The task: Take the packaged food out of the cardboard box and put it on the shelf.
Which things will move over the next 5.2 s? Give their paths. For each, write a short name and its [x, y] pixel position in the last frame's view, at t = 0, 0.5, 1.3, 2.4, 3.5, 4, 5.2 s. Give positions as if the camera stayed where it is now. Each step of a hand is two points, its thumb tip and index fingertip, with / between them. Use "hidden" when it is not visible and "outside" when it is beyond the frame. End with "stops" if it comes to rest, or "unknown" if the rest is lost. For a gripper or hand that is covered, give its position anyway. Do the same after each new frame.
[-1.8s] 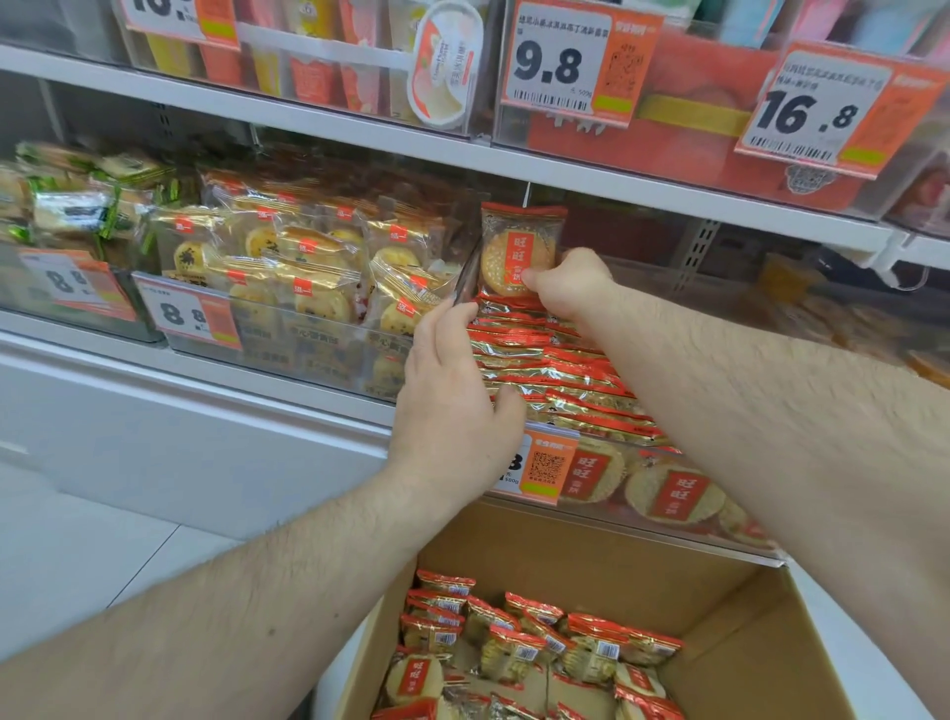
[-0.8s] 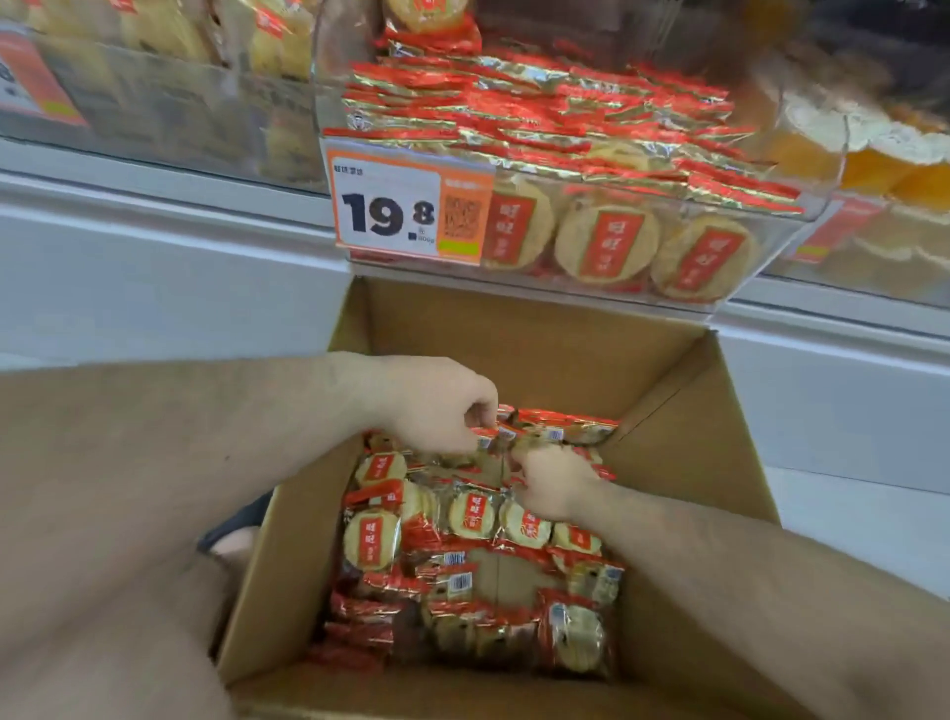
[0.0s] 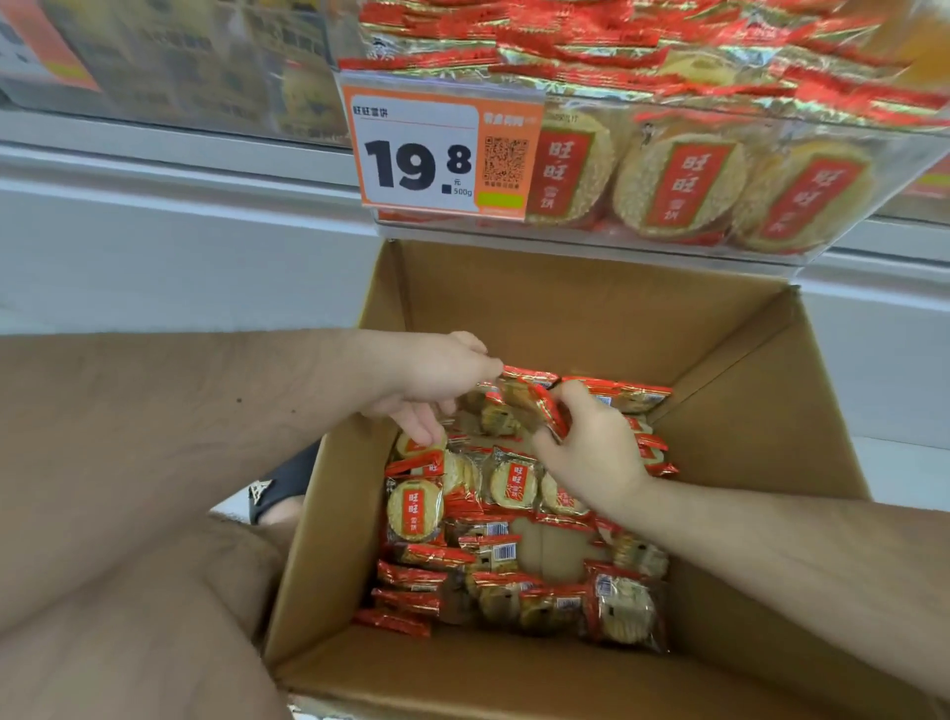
red-trimmed rice cracker packet: [527, 405] [478, 418] [503, 381] hidden hidden hidden hidden
red-trimmed rice cracker packet: [551, 609] [555, 610] [610, 333] [622, 183] outside outside hidden
left hand: [506, 362]/[489, 357] [486, 404]/[519, 386] [515, 275]/[541, 346] [624, 231]/outside [462, 48]/outside [455, 28]/outside [508, 453]/[510, 433]
right hand: [539, 423]/[547, 409] [540, 589]/[540, 554] [667, 390]/[678, 407] [627, 225]/[620, 234] outside outside [510, 615]/[517, 544]

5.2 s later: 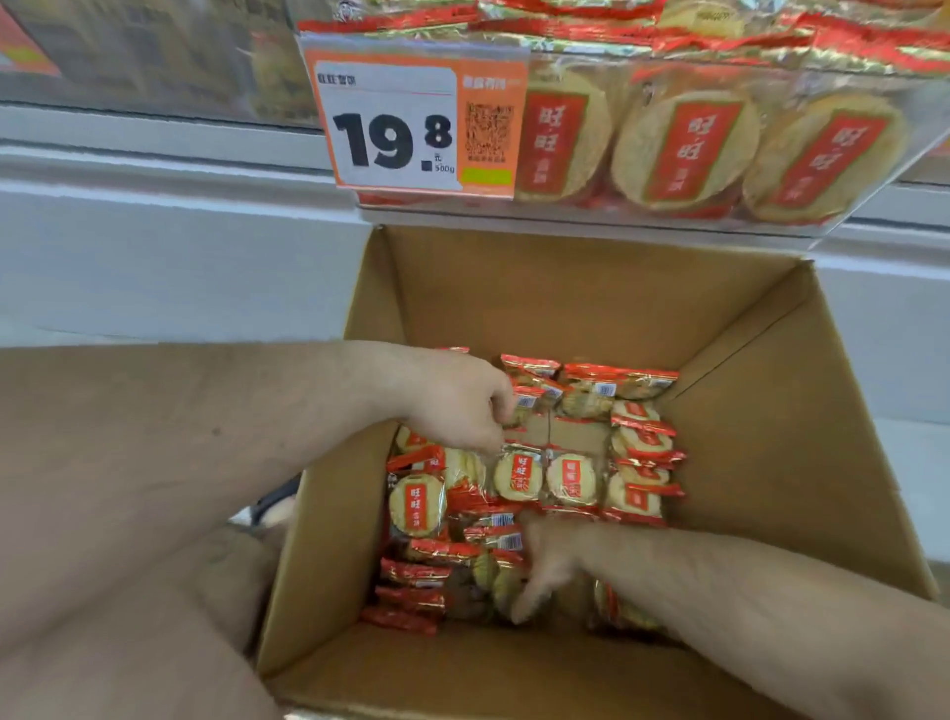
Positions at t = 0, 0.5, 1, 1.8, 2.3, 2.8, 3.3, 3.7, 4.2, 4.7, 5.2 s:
red-trimmed rice cracker packet: [509, 582] [511, 452] [452, 387] [482, 354] hidden hidden hidden hidden hidden hidden hidden
red-trimmed rice cracker packet: hidden hidden hidden [609, 349] [580, 245] [620, 207] outside outside outside outside outside
right hand: [516, 610]/[522, 537] [518, 465]/[528, 451] [510, 543]/[530, 523] [648, 396]/[677, 387] [639, 364]/[633, 354] [597, 242]/[623, 234] outside outside outside outside outside

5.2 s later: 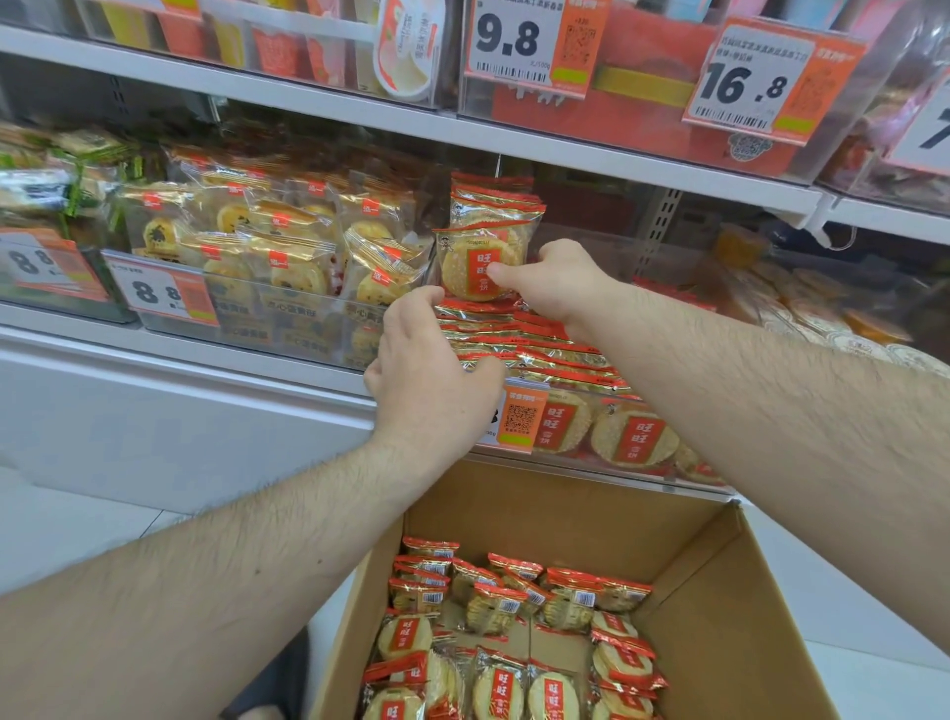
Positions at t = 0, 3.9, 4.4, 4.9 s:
red-trimmed rice cracker packet: hidden [512, 632] [560, 581] [559, 527]
red-trimmed rice cracker packet: hidden outside [650, 623] [628, 522]
left hand: [490, 349]/[439, 286] [543, 595]/[559, 597] [570, 483]/[593, 544] [587, 436]/[613, 482]
right hand: [488, 259]/[514, 263] outside [675, 616]/[648, 578] [656, 514]/[655, 481]

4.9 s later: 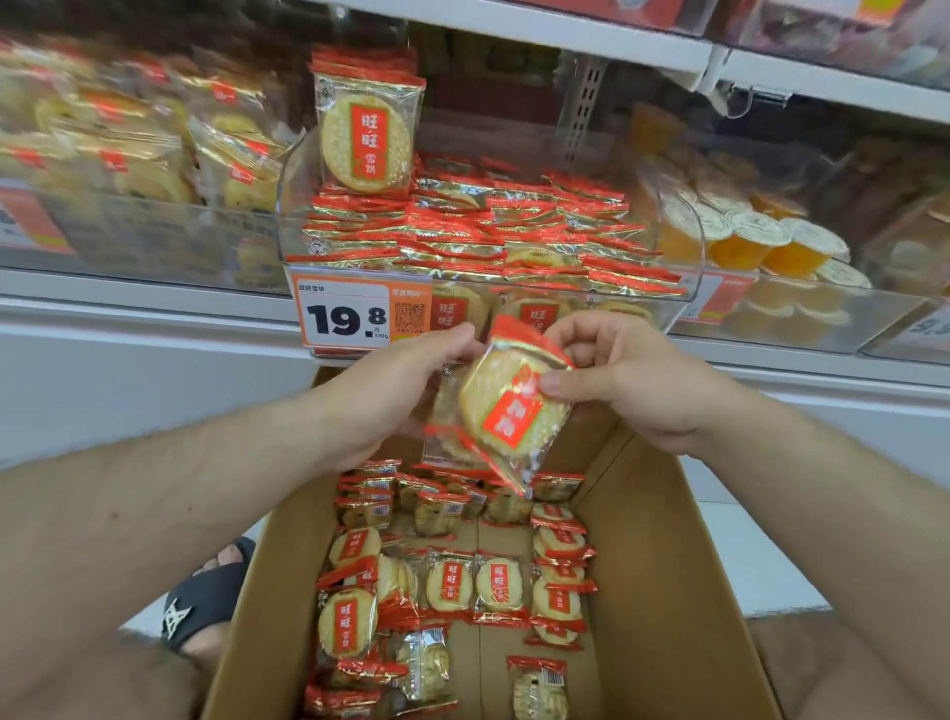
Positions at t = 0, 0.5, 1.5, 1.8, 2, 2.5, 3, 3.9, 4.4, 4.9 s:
red-trimmed rice cracker packet: [450, 416] [464, 325] hidden hidden hidden hidden hidden hidden hidden hidden
red-trimmed rice cracker packet: [511, 401] [544, 283] [465, 352] [478, 173] [429, 131] [364, 173] [367, 176] [357, 177] stops
red-trimmed rice cracker packet: [537, 693] [537, 693] [537, 693] [537, 693] [537, 693] [537, 693] [537, 693] [537, 693] [528, 689] [439, 515]
left hand: [471, 325]/[501, 367] [423, 248]/[480, 266] [472, 320]/[467, 202] [355, 192]/[295, 103] [345, 221]/[263, 145] [359, 247]/[292, 167] [360, 237]/[287, 157] [469, 515]/[487, 490] [454, 544]/[469, 528] [446, 472]/[424, 493]
right hand: [536, 390]/[538, 361] [553, 320]/[573, 249] [482, 355]/[472, 338] [478, 183]/[478, 165] [423, 127]/[434, 116] [352, 160]/[388, 165] [358, 170]/[387, 175] [499, 545]/[495, 549] [543, 719]/[525, 639] [450, 532]/[462, 520]

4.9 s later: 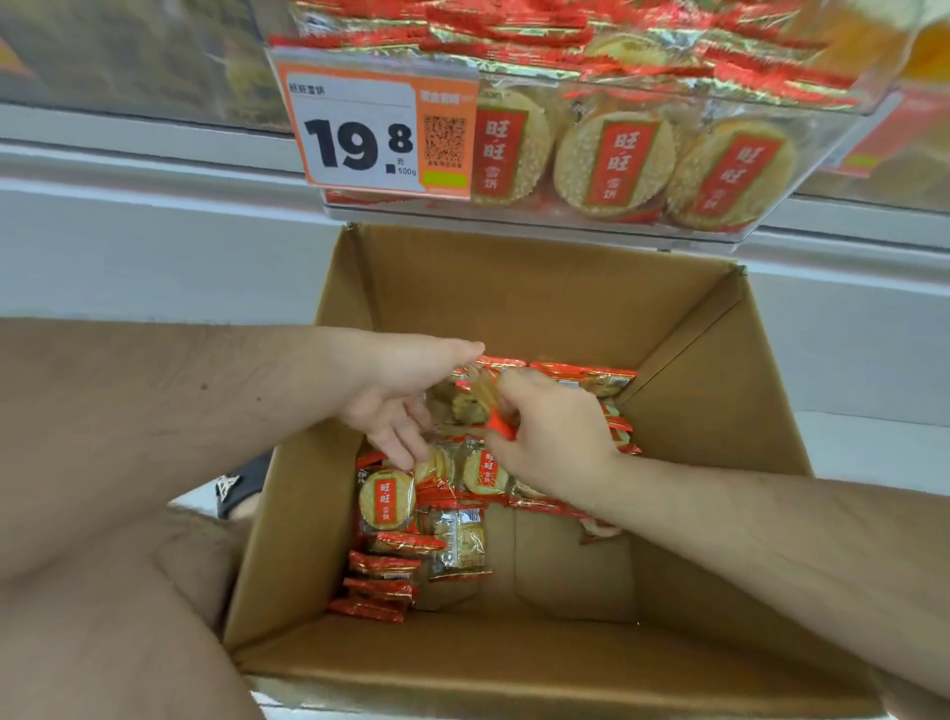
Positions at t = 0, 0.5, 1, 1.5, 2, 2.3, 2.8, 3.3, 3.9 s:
red-trimmed rice cracker packet: [491, 401] [478, 385] [478, 381] [509, 265] hidden hidden hidden hidden hidden
red-trimmed rice cracker packet: [597, 492] [597, 490] [591, 490] [639, 306] [583, 219] [558, 194] outside outside outside
left hand: [489, 357]/[463, 380] [464, 380]/[510, 342] [450, 391]/[513, 350] [472, 289]/[529, 197] [586, 228]/[587, 110] [563, 167]/outside outside [320, 5]/outside [332, 15]/outside
right hand: [492, 423]/[506, 411] [565, 472]/[591, 476] [569, 502]/[594, 481] [601, 350]/[680, 290] [509, 272]/[639, 194] [569, 167]/[630, 117] outside outside outside

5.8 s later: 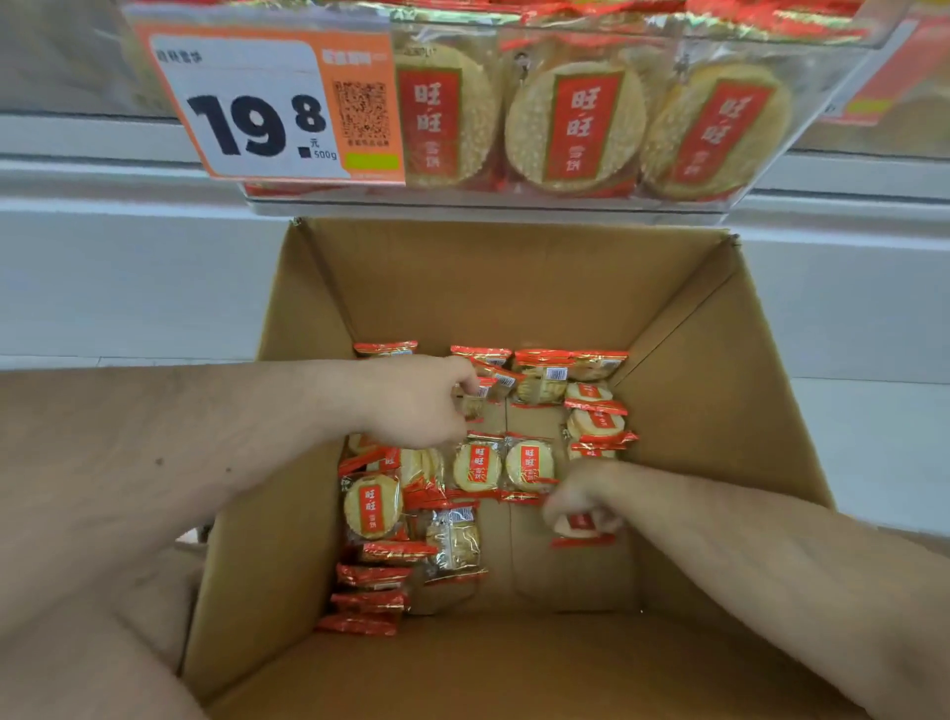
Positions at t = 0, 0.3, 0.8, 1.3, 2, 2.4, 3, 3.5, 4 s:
red-trimmed rice cracker packet: [582, 521] [488, 380] [456, 377] [432, 370] [408, 273] hidden hidden hidden hidden
red-trimmed rice cracker packet: [597, 425] [597, 425] [594, 409] [597, 403] [486, 152] [454, 113] [506, 93] outside outside
left hand: [466, 426]/[480, 392] [477, 377]/[494, 338] [426, 347]/[479, 328] [415, 327]/[456, 336] [402, 105]/[470, 217] [484, 100]/[448, 45] [538, 114]/outside outside outside
right hand: [542, 519]/[566, 514] [451, 401]/[496, 401] [573, 406]/[586, 411] [589, 372]/[576, 367] [554, 264]/[518, 258] [548, 201]/[606, 88] [523, 168]/[515, 111] outside outside

